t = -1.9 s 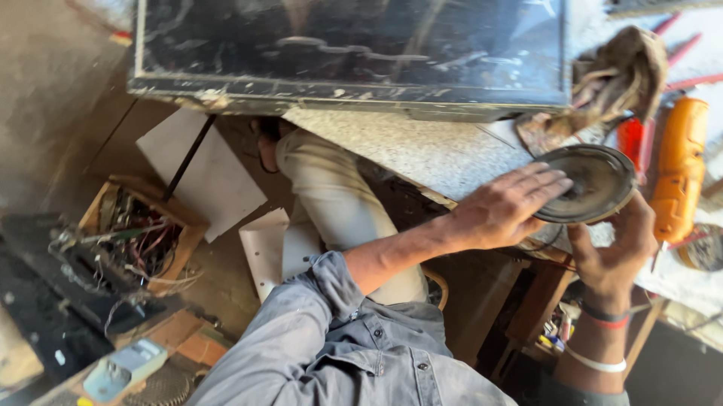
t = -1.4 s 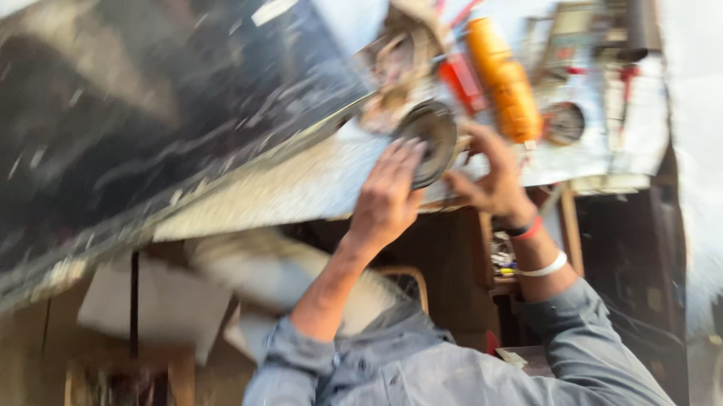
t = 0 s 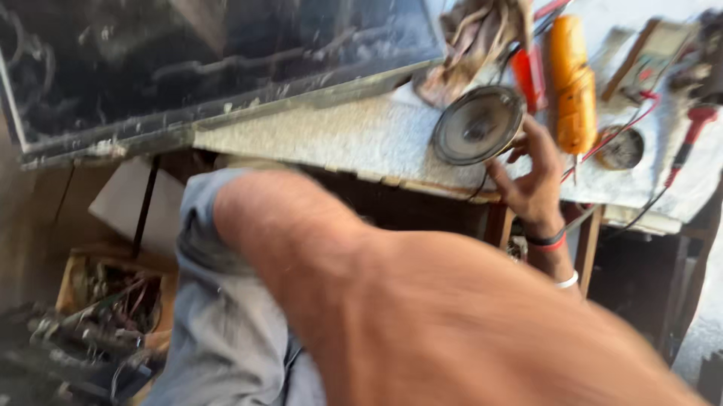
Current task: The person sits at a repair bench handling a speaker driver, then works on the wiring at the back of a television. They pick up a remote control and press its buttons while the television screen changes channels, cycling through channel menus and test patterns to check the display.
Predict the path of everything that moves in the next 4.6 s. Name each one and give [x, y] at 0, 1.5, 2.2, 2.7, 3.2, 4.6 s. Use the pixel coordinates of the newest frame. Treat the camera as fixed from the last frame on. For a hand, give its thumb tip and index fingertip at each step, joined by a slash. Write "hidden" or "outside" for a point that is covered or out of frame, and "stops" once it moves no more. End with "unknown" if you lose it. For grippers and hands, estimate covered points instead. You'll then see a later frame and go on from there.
round speaker driver: [479, 125] [479, 132] [512, 115] [500, 122] stops
left hand: outside [509, 182]/[530, 115] [471, 164]/[468, 108] [153, 159]/[86, 152] [182, 155]/[170, 144] [123, 228]/[66, 231]
right hand: [487, 167]/[510, 119] [477, 164]/[510, 117] [492, 147]/[564, 90] [508, 167]/[540, 125] [244, 239]/[226, 211] [351, 223]/[345, 221]

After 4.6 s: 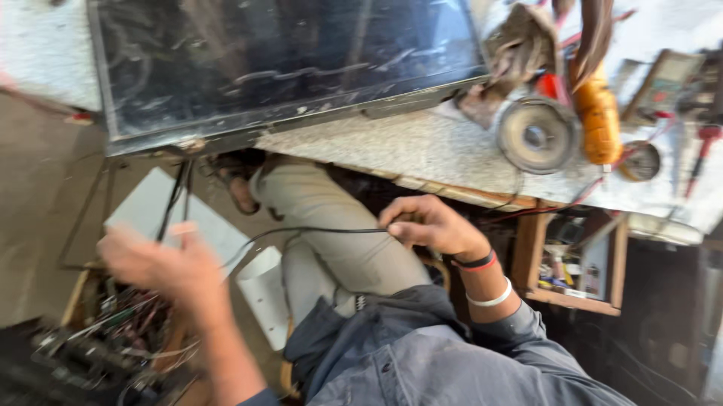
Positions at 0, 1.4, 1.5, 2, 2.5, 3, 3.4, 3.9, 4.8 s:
round speaker driver: [537, 135] [537, 135] [537, 135] [537, 135] [537, 135] [538, 138] [555, 134] [568, 147] [560, 148]
black power cord with plug: [311, 229] [350, 283] [350, 284] [369, 276] [422, 245] stops
left hand: [178, 225]/[128, 224] [361, 242]/[358, 233] [361, 242]/[359, 233] [378, 244]/[376, 234] [387, 220]/[387, 211] [506, 152]/[499, 122] [501, 165]/[524, 143] [506, 178]/[532, 163] [510, 203]/[510, 120]
right hand: [393, 226]/[386, 225] [439, 214]/[426, 221] [439, 214]/[425, 221] [439, 221]/[432, 227] [613, 148]/[610, 143] [574, 147]/[558, 139] [589, 148]/[567, 129] [574, 186]/[592, 127] [514, 209]/[596, 132]

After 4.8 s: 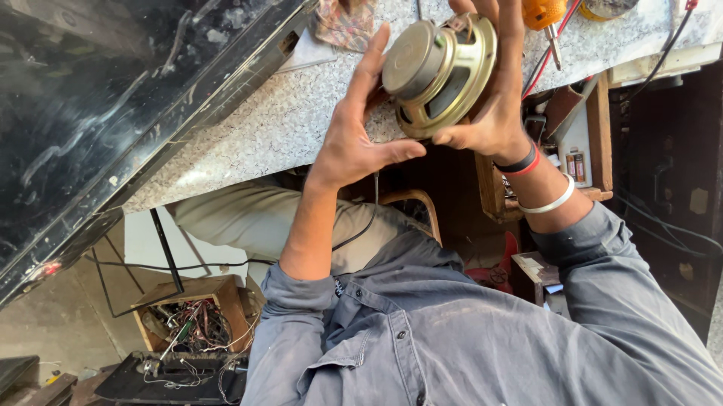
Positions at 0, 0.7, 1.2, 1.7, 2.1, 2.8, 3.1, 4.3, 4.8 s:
round speaker driver: [443, 74] [377, 74] [401, 78] [428, 97] [428, 102] [447, 81] [424, 67] [487, 40] [466, 44]
left hand: [422, 153]/[380, 36] [335, 80]/[366, 64] [385, 110]/[380, 50] [423, 122]/[408, 55] [389, 94]/[388, 80] [411, 97]/[426, 22] [415, 104]/[406, 24] [374, 59]/[400, 19] [391, 64]/[404, 18]
right hand: [437, 148]/outside [398, 154]/[475, 11] [422, 165]/outside [432, 177]/[452, 16] [429, 179]/[454, 27] [419, 161]/[494, 8] [433, 166]/[511, 7] [567, 49]/[467, 0] [438, 101]/outside

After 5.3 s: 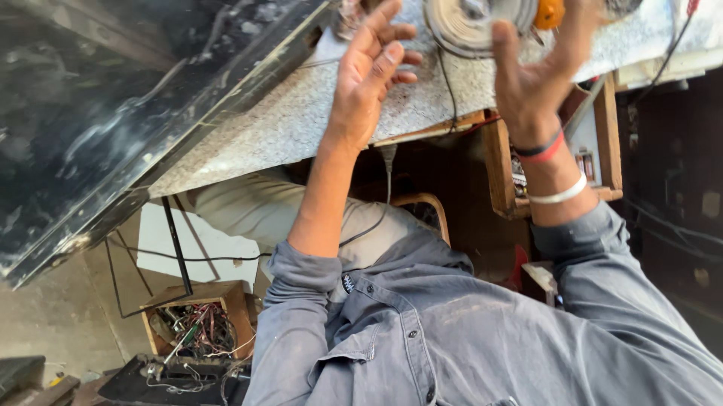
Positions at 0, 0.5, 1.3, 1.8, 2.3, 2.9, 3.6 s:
black flat-screen television: [124, 96] [124, 96] [124, 96] [124, 96] [124, 96] [124, 96] [61, 231]
pink-red AV cable: hidden hidden hidden hidden hidden [122, 243] [151, 212]
left hand: [395, 54]/[398, 9] [335, 136]/[348, 109] [144, 257]/[151, 241] unknown
right hand: [488, 28]/outside [444, 103]/[442, 76] [358, 196]/[353, 184] [323, 210]/[318, 198] [316, 229]/[311, 218] [204, 273]/[182, 244] [215, 231]/[204, 223]

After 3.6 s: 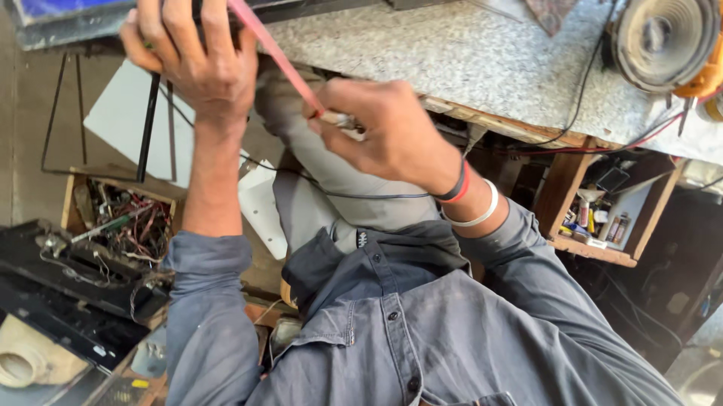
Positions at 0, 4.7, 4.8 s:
black flat-screen television: [136, 20] [51, 8] outside
pink-red AV cable: [277, 56] hidden outside
left hand: [238, 2]/outside outside outside
right hand: [324, 115]/[322, 101] outside outside

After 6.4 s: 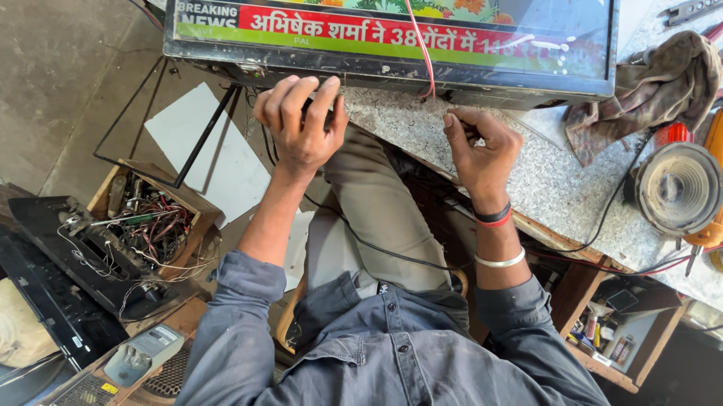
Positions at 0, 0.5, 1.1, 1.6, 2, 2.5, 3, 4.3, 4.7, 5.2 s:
left hand: [339, 94]/[334, 83] [328, 88]/[280, 45] [330, 81]/[282, 42] [328, 82]/[280, 43] [324, 89]/[276, 51] [319, 88]/[268, 47] [319, 89]/[267, 49] [325, 84]/[276, 46] [325, 86]/[276, 47] [328, 82]/[277, 41]
right hand: [448, 115]/[453, 114] [450, 114]/[454, 114] [449, 112]/[451, 110] [447, 114]/[450, 112] [444, 119]/[447, 113] stops

